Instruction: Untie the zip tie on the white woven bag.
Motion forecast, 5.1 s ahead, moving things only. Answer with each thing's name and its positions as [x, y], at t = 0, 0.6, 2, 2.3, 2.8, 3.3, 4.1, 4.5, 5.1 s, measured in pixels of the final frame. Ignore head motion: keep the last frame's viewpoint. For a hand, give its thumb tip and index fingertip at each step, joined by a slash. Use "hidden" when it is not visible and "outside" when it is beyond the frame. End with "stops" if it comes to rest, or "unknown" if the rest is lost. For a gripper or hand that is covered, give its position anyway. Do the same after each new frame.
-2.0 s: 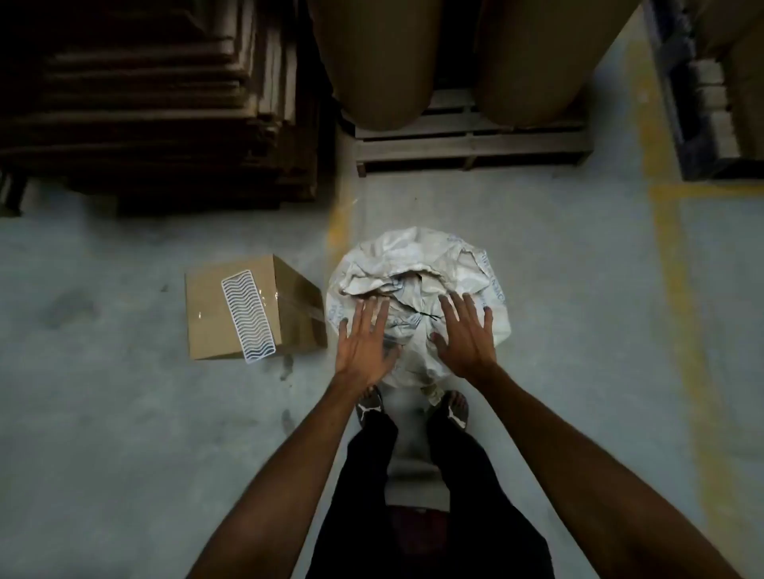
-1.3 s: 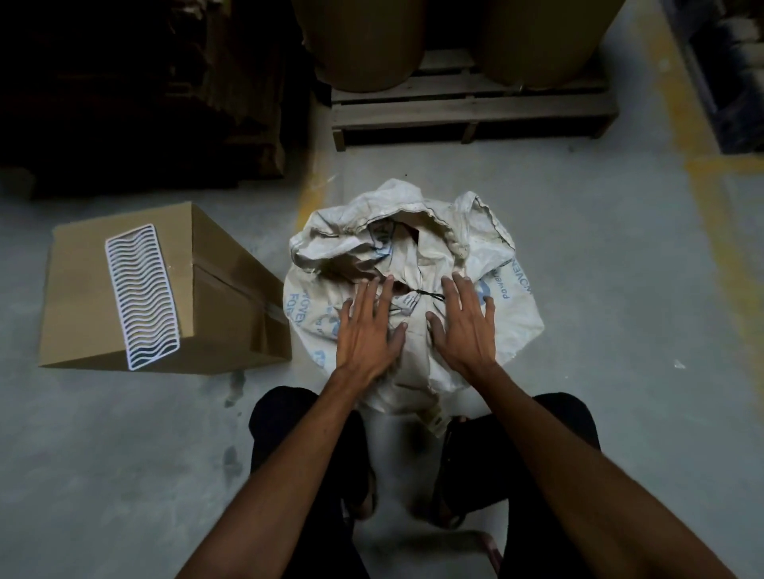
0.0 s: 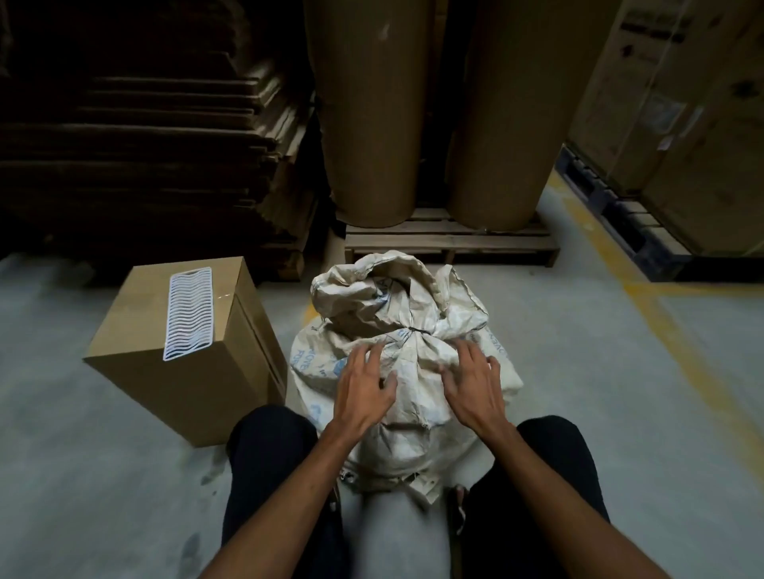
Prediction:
left hand: [393, 373]/[381, 341] [409, 333]/[407, 328] [405, 338]/[414, 331] [412, 334]/[415, 330] [406, 339]/[413, 336] [404, 337]/[410, 335] [412, 335]/[415, 334] stops
right hand: [446, 369]/[449, 343] [425, 330]/[422, 327] [423, 343]/[420, 339] [429, 340]/[433, 344] [432, 343]/[426, 343] [425, 333]/[423, 334] [414, 337]/[422, 340] [416, 335]/[419, 335] [422, 332]/[420, 330]

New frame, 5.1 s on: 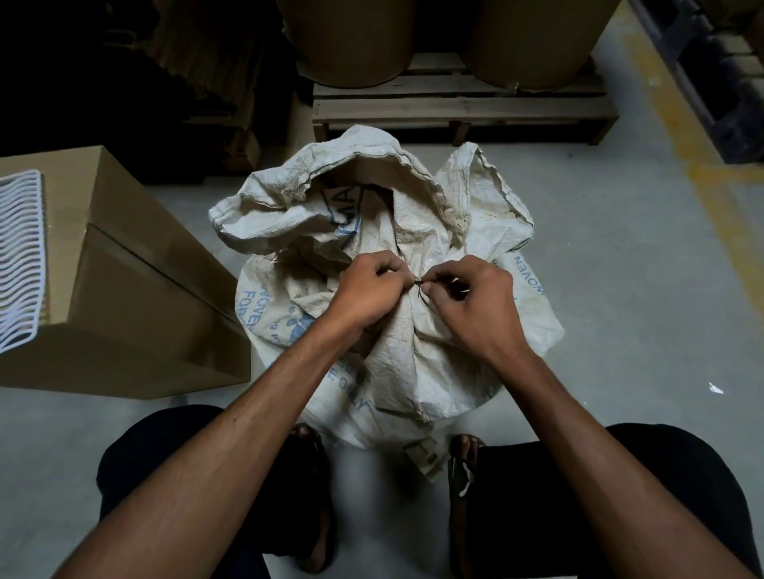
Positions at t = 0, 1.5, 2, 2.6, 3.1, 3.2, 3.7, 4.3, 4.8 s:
black zip tie: [418, 282] [418, 273] [411, 278] [407, 305] [414, 292] [414, 293] [418, 276] [406, 295] [416, 303]
white woven bag: [394, 290] [394, 282] [396, 291] [398, 298] [398, 289] [399, 289] [399, 275] [390, 287] [396, 295]
left hand: [409, 277]/[413, 280] [399, 263]/[410, 262] [400, 286]/[403, 281] [398, 304]/[403, 302] [405, 293]/[412, 284] [404, 294]/[413, 287] [410, 276]/[414, 275] [401, 296]/[400, 292] [414, 306]/[405, 299]
right hand: [430, 284]/[426, 279] [441, 276]/[435, 271] [424, 286]/[423, 277] [407, 307]/[415, 303] [430, 289]/[430, 291] [430, 291]/[428, 293] [430, 276]/[432, 274] [416, 294]/[417, 292] [423, 305]/[425, 301]

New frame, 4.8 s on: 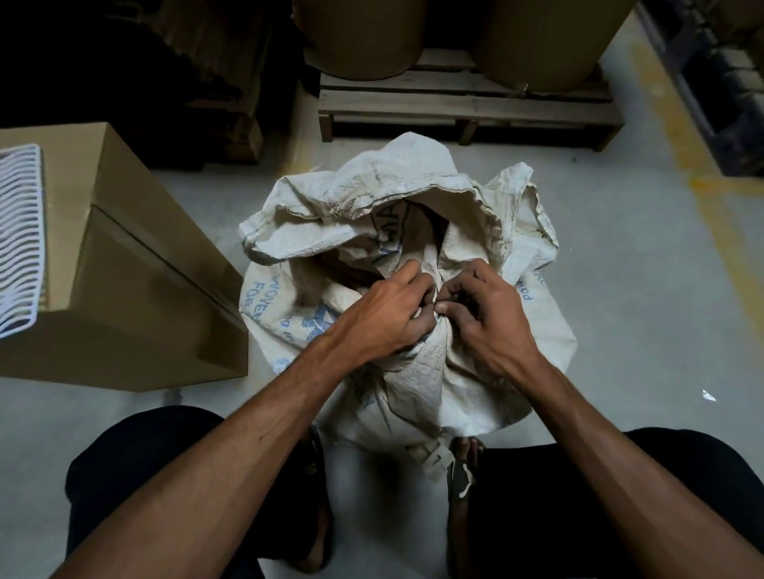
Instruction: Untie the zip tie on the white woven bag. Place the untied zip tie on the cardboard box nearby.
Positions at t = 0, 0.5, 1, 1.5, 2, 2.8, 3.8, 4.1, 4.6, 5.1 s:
black zip tie: [434, 302] [439, 274] [430, 255] [431, 282] [449, 273] [444, 249] [21, 268] outside outside outside
white woven bag: [406, 293] [405, 284] [408, 287] [405, 286] [403, 294] [406, 311] stops
left hand: [432, 305]/[423, 297] [425, 288]/[417, 284] [426, 265]/[421, 270] [454, 283]/[436, 232] [456, 288]/[451, 272] [450, 249]/[454, 260] outside/[1, 276] outside outside [299, 360]/[304, 352]
right hand: [441, 305]/[444, 301] [468, 278]/[465, 279] [467, 273]/[463, 275] [471, 257]/[469, 255] [457, 257]/[456, 255] [461, 246]/[463, 237] [31, 301]/[46, 321] outside outside/[11, 259] [363, 329]/[368, 305]

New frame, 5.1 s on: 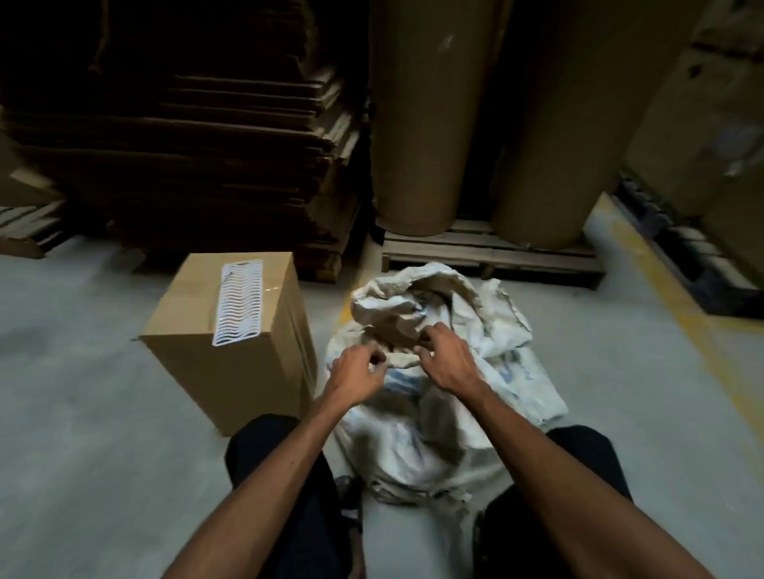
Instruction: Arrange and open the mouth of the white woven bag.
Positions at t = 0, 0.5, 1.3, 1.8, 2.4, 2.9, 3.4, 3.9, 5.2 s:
white woven bag: [436, 382] [440, 384] [442, 388] [441, 393] [438, 400] [436, 407] [434, 407] [427, 439] [431, 444]
left hand: [384, 365]/[385, 364] [457, 372]/[443, 349] [462, 403]/[454, 377] [447, 364]/[439, 335] [450, 484]/[436, 441] [427, 389]/[418, 352] [461, 387]/[450, 374] [393, 349]/[396, 339] [450, 419]/[435, 366]
right hand: [419, 350]/[421, 341] [473, 407]/[477, 377] [492, 354]/[490, 359] [457, 372]/[465, 372] [521, 396]/[571, 370] [484, 393]/[510, 398] [500, 395]/[514, 411] [524, 412]/[549, 368] [468, 370]/[468, 375]

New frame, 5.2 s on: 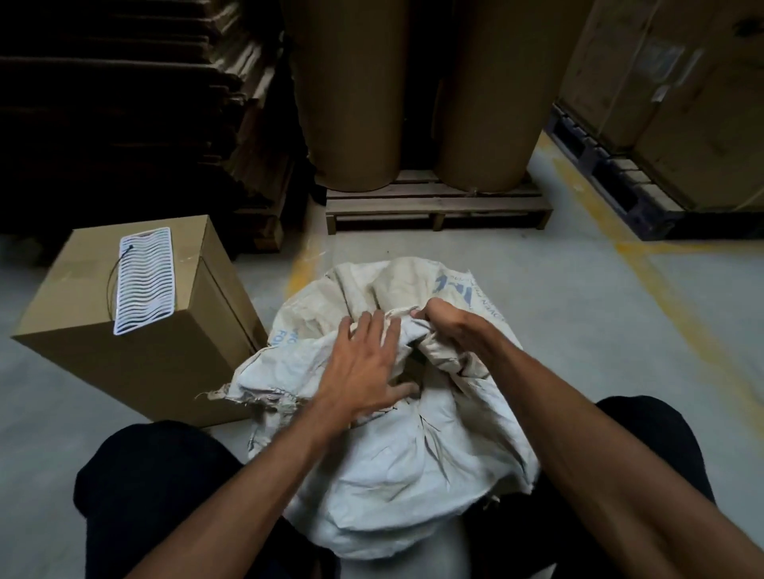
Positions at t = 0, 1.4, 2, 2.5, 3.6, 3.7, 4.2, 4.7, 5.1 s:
white woven bag: [394, 404] [421, 386] [414, 393] [414, 370] [410, 352] [410, 351] [428, 348] stops
left hand: [409, 375]/[387, 321] [432, 304]/[427, 298] [400, 359]/[352, 306] [364, 307]/[368, 300] [341, 324]/[336, 317] [346, 306]/[351, 306] [376, 335]/[386, 309] [404, 416]/[383, 395] [418, 394]/[418, 360]
right hand: [423, 320]/[423, 325] [446, 339]/[463, 284] [448, 314]/[451, 320] [411, 296]/[400, 282] [359, 369]/[387, 323] [389, 364]/[390, 326] [395, 372]/[390, 329] [453, 374]/[441, 367] [445, 374]/[451, 376]

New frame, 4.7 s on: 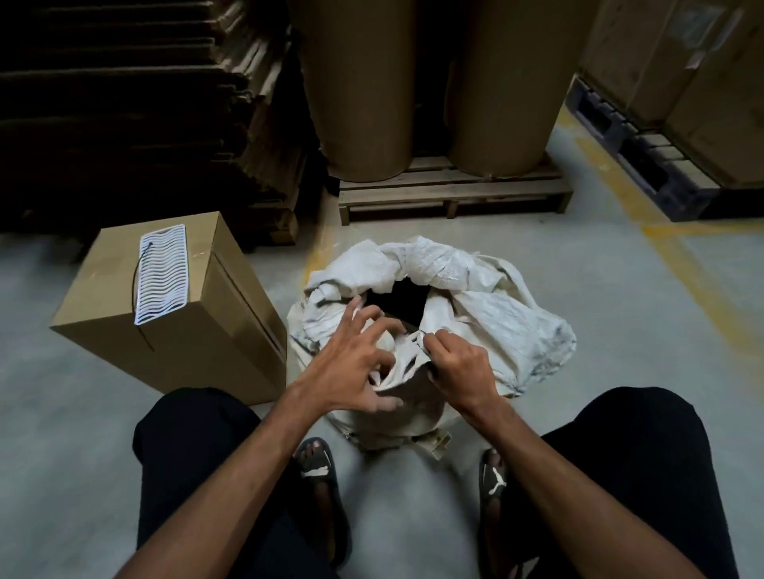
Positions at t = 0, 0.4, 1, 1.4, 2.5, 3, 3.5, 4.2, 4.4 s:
white woven bag: [420, 337] [420, 338] [406, 342] [413, 338] [439, 347] [425, 349] [426, 359] [423, 349] [430, 347]
left hand: [397, 400]/[379, 380] [414, 379]/[414, 347] [414, 336]/[413, 347] [445, 428]/[441, 377] [396, 241]/[398, 235] [469, 312]/[493, 278] [464, 308]/[468, 312] [479, 298]/[478, 297] [485, 301]/[484, 300]
right hand: [446, 360]/[436, 353] [439, 360]/[444, 362] [431, 340]/[429, 367] [457, 366]/[467, 356] [546, 391]/[540, 379] [539, 389]/[558, 373] [462, 359]/[521, 327] [508, 330]/[489, 334] [487, 327]/[515, 309]

